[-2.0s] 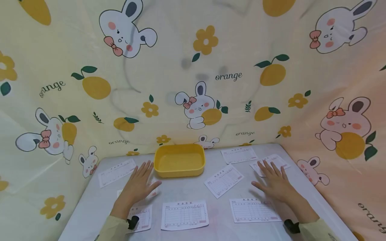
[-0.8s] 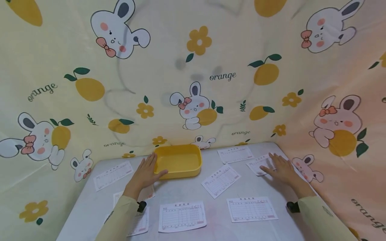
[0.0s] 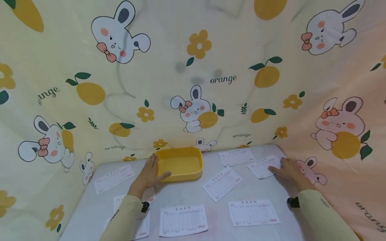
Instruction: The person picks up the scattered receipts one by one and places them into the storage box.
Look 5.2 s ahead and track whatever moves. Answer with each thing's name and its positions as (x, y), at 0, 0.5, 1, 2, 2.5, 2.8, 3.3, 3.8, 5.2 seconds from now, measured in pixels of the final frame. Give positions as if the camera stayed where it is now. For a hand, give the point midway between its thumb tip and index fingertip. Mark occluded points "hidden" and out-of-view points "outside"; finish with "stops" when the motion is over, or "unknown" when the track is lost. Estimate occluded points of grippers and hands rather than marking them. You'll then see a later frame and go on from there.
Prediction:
white paper receipt: (265, 167) (266, 167) (265, 168) (263, 169) (261, 165) (253, 161) (235, 160) (220, 156) (191, 159)
right hand: (279, 164) (282, 165) (281, 167) (286, 167) (284, 165) (275, 161) (258, 160) (243, 157) (211, 159)

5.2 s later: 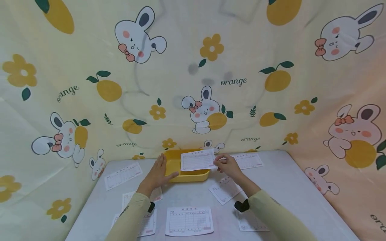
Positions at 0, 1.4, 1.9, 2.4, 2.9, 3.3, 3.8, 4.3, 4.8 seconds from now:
white paper receipt: (198, 160) (189, 162) (189, 163) (184, 169) stops
right hand: (219, 161) (208, 162) (207, 162) (208, 162) (209, 162) (217, 160) (231, 160) (244, 159) (253, 159)

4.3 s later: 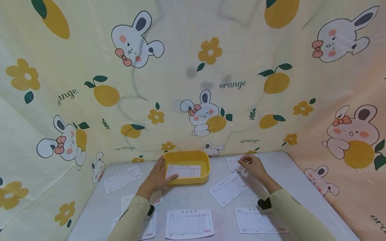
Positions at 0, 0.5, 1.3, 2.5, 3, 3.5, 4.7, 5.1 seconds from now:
right hand: (243, 161) (252, 161) (261, 163) (262, 165) (263, 165) (265, 165) (265, 163) (261, 163)

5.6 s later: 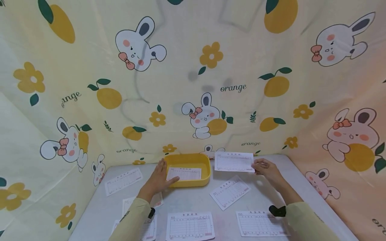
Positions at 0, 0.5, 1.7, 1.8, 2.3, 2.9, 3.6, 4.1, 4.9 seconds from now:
white paper receipt: (234, 162) (224, 161) (202, 165) (201, 166) (195, 166) (190, 168) (186, 170) (185, 174) (185, 174)
right hand: (255, 164) (246, 162) (223, 166) (221, 165) (214, 166) (208, 167) (207, 167) (211, 165) (229, 171)

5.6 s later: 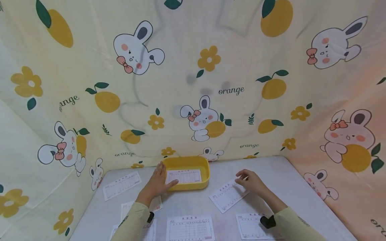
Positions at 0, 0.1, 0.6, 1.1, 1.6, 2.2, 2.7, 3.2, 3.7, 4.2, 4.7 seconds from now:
white paper receipt: (229, 195) (229, 195) (229, 194) (229, 194) (229, 195) (229, 194) (229, 193) (229, 188) (233, 177) (231, 170) (220, 165)
right hand: (239, 179) (241, 180) (245, 185) (244, 188) (244, 187) (245, 186) (247, 182) (249, 177) (254, 170) (253, 166) (242, 167)

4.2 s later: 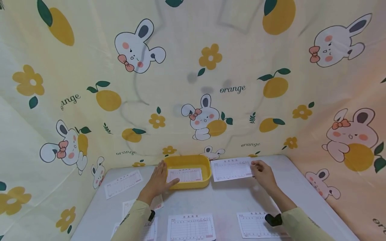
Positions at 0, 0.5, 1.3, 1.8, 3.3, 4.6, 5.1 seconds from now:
white paper receipt: (232, 169) (222, 164) (207, 163) (203, 164) (190, 167) (186, 172) (186, 173)
right hand: (254, 165) (243, 166) (228, 165) (223, 163) (209, 166) (206, 170) (207, 169)

